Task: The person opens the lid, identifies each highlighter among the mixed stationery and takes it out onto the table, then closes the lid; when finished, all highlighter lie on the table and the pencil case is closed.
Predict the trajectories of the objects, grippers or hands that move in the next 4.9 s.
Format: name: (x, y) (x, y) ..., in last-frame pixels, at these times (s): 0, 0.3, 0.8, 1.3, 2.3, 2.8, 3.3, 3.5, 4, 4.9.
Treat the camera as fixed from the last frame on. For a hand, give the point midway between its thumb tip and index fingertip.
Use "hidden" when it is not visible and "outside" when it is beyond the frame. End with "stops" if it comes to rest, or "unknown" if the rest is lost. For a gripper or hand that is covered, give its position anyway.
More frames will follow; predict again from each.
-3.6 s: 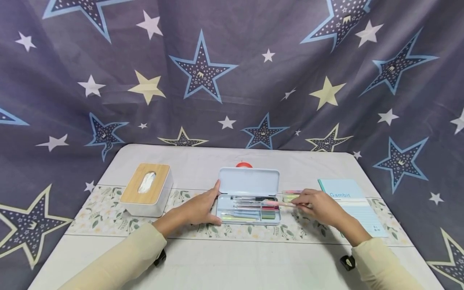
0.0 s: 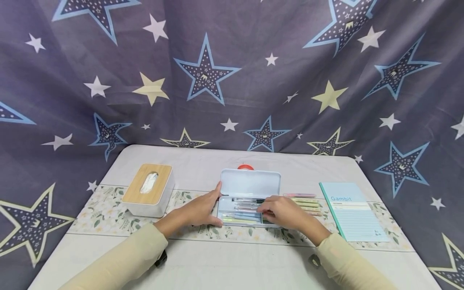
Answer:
pale lavender-blue highlighter: (244, 217) (244, 217) (244, 217) (244, 217) (244, 217) (241, 216) (241, 218) (242, 218) (245, 216) (290, 209)
right hand: (254, 213) (248, 216) (247, 216) (245, 215) (244, 213) (247, 215) (246, 218) (246, 220) (252, 215) (296, 209)

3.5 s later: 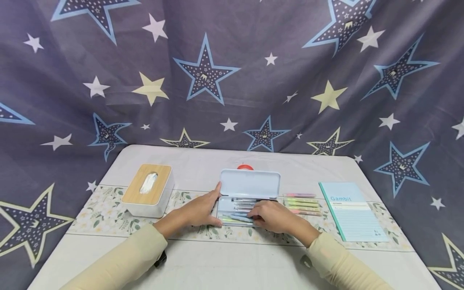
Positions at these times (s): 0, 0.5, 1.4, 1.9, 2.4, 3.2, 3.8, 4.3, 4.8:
pale lavender-blue highlighter: (241, 218) (245, 215) (289, 209) (301, 213) (305, 215) stops
right hand: (245, 220) (252, 215) (296, 209) (309, 214) (313, 216) (298, 211) (265, 211) (249, 217) (247, 218)

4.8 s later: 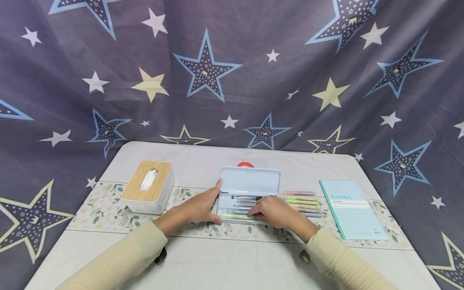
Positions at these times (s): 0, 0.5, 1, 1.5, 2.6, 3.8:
yellow highlighter: (239, 216) (239, 216) (241, 216) (247, 210) (288, 193) (299, 190)
right hand: (247, 216) (245, 217) (253, 215) (259, 211) (294, 195) (306, 190)

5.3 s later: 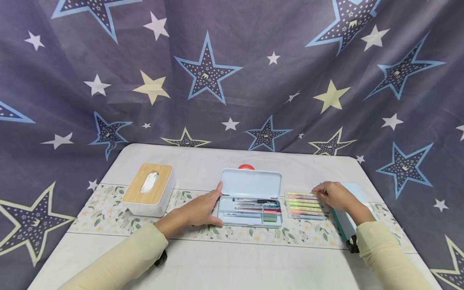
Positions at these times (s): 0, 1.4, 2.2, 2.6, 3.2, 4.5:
light blue highlighter: (244, 215) (244, 215) (244, 215) (241, 218) (241, 219) (283, 208)
right hand: (309, 192) (256, 212) (252, 215) (250, 215) (250, 217) (288, 209)

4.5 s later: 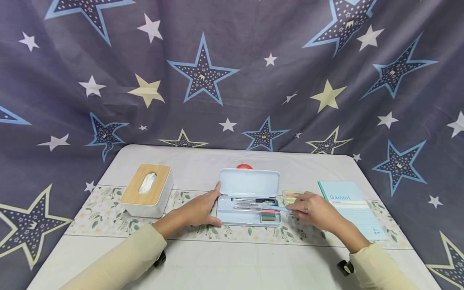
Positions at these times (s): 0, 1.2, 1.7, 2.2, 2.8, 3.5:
light blue highlighter: (280, 209) (307, 219) stops
right hand: (285, 209) (311, 220) (312, 220) (307, 210) (280, 180) unknown

